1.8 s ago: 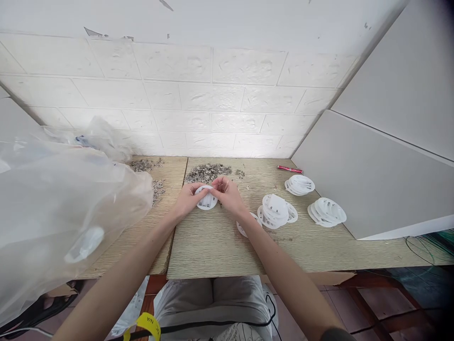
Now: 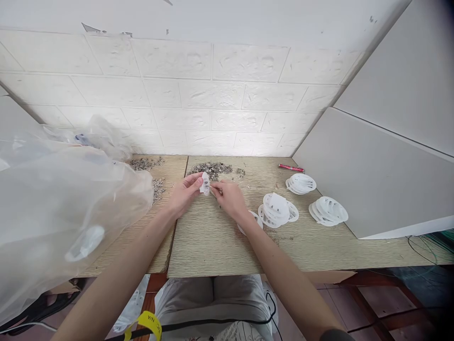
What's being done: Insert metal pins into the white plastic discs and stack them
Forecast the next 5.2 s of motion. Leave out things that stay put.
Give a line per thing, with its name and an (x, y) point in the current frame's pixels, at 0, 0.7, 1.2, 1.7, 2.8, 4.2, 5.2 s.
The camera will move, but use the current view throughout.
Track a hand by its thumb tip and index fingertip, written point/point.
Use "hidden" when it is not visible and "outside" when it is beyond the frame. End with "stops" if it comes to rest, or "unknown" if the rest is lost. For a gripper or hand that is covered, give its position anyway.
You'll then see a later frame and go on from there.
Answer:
white plastic disc: (205, 184) (205, 184) (207, 187) (207, 187) (202, 187) (207, 184) (200, 218)
thin metal tool: (214, 189) (213, 191) hidden hidden (217, 199) stops
left hand: (203, 178)/(206, 174) (204, 179)/(206, 176) (208, 183)/(206, 181) (209, 184)/(207, 182) (206, 182)/(203, 179) (207, 186)/(205, 184) (203, 217)/(199, 215)
right hand: (213, 188)/(208, 188) (214, 189)/(209, 195) (219, 194)/(215, 199) (216, 193)/(214, 199) (214, 180)/(212, 182) (211, 185)/(207, 185) (207, 214)/(214, 211)

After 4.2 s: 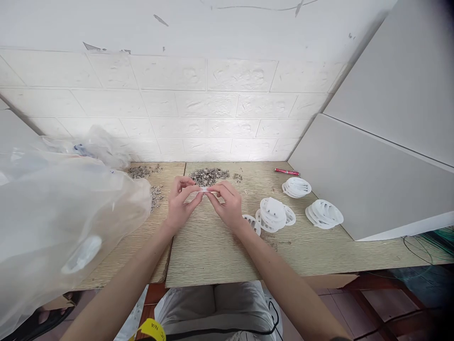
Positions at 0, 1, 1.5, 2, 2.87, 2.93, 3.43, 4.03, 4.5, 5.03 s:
white plastic disc: (204, 190) (198, 225) (197, 229) (220, 211) (219, 210) (219, 210) (207, 197) (210, 193) (210, 189) (210, 188)
left hand: (204, 193)/(202, 190) (200, 224)/(197, 222) (203, 223)/(197, 225) (218, 200)/(216, 200) (218, 203)/(219, 203) (218, 202)/(219, 200) (211, 186)/(208, 188) (210, 186)/(212, 186) (216, 200)/(214, 182) (214, 194)/(215, 183)
right hand: (207, 191)/(204, 191) (205, 220)/(212, 218) (204, 222)/(209, 225) (174, 190)/(175, 195) unknown

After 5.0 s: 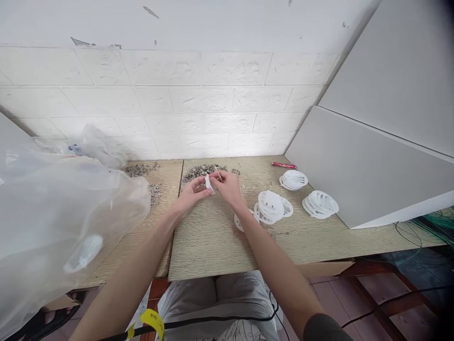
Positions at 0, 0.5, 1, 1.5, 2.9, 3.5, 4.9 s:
white plastic disc: (209, 184) (207, 182) (209, 184) (209, 184) (196, 177) (195, 176) (200, 186)
thin metal tool: hidden hidden hidden hidden (217, 185) (212, 180) (209, 191)
left hand: (213, 189)/(213, 178) (206, 180)/(210, 183) (207, 182)/(211, 178) (207, 181)/(210, 178) (191, 170)/(197, 172) (189, 169)/(196, 171) (199, 179)/(201, 191)
right hand: (213, 178)/(209, 178) (214, 178)/(210, 179) (212, 180)/(213, 181) (214, 180)/(216, 185) (215, 188)/(217, 191) (211, 180)/(208, 182) (212, 188)/(206, 193)

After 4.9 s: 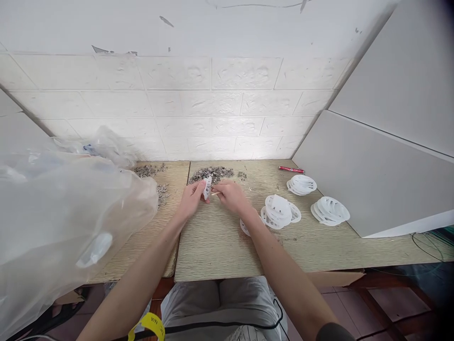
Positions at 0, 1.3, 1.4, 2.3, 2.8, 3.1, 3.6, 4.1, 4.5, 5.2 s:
thin metal tool: (216, 193) (218, 191) (218, 191) (220, 188) (218, 189) (217, 189) (218, 190) (217, 191) (218, 189) (227, 201)
left hand: (206, 181)/(208, 193) (209, 180)/(212, 186) (208, 180)/(212, 185) (202, 177)/(210, 181) (202, 177)/(211, 186) (202, 177)/(213, 185) (203, 178)/(212, 187) (206, 179)/(213, 187) (201, 176)/(208, 184) (210, 187)/(212, 175)
right hand: (218, 190)/(213, 195) (218, 189)/(214, 196) (218, 189)/(214, 195) (213, 186)/(218, 196) (215, 187)/(216, 196) (216, 187)/(217, 196) (216, 188)/(215, 197) (216, 189)/(215, 196) (213, 188)/(216, 196) (220, 181)/(216, 182)

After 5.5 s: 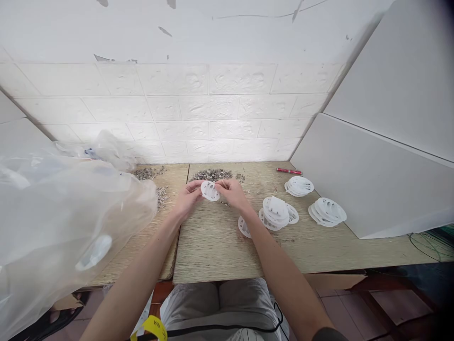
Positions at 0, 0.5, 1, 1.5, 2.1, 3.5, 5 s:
white plastic disc: (210, 190) (209, 190) (207, 191) (210, 196) (208, 210) (204, 235) (206, 191)
right hand: (215, 185)/(217, 192) (211, 186)/(214, 193) (210, 186)/(210, 191) (215, 186)/(223, 195) (215, 187)/(211, 191) (222, 192)/(216, 185) (221, 187)/(219, 191)

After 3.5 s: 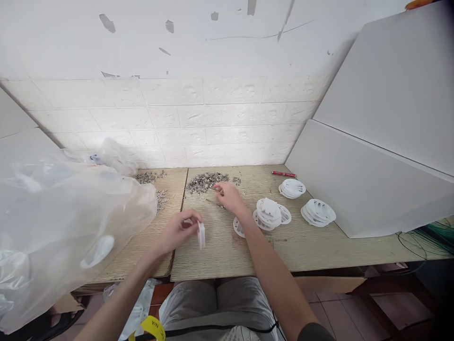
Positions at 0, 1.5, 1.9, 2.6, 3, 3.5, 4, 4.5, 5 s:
white plastic disc: (201, 234) (203, 193) (204, 194) (205, 190) (205, 187) (205, 189) (205, 200) (299, 178) (296, 184)
small wooden stick: hidden (220, 188) (217, 187) (218, 185) (218, 184) (217, 183) (212, 191) (310, 168) (305, 177)
left hand: (199, 225)/(200, 226) (197, 188)/(200, 189) (198, 189)/(200, 190) (198, 191)/(199, 187) (200, 192)/(198, 191) (201, 191)/(200, 193) (199, 188)/(202, 193) (201, 193)/(204, 194) (201, 194)/(204, 194)
right hand: (219, 194)/(213, 188) (218, 190)/(216, 193) (211, 189)/(210, 188) (212, 186)/(213, 190) (212, 185)/(213, 189) (214, 185)/(211, 184) (207, 192)/(207, 190) (303, 173)/(304, 174) (301, 180)/(304, 182)

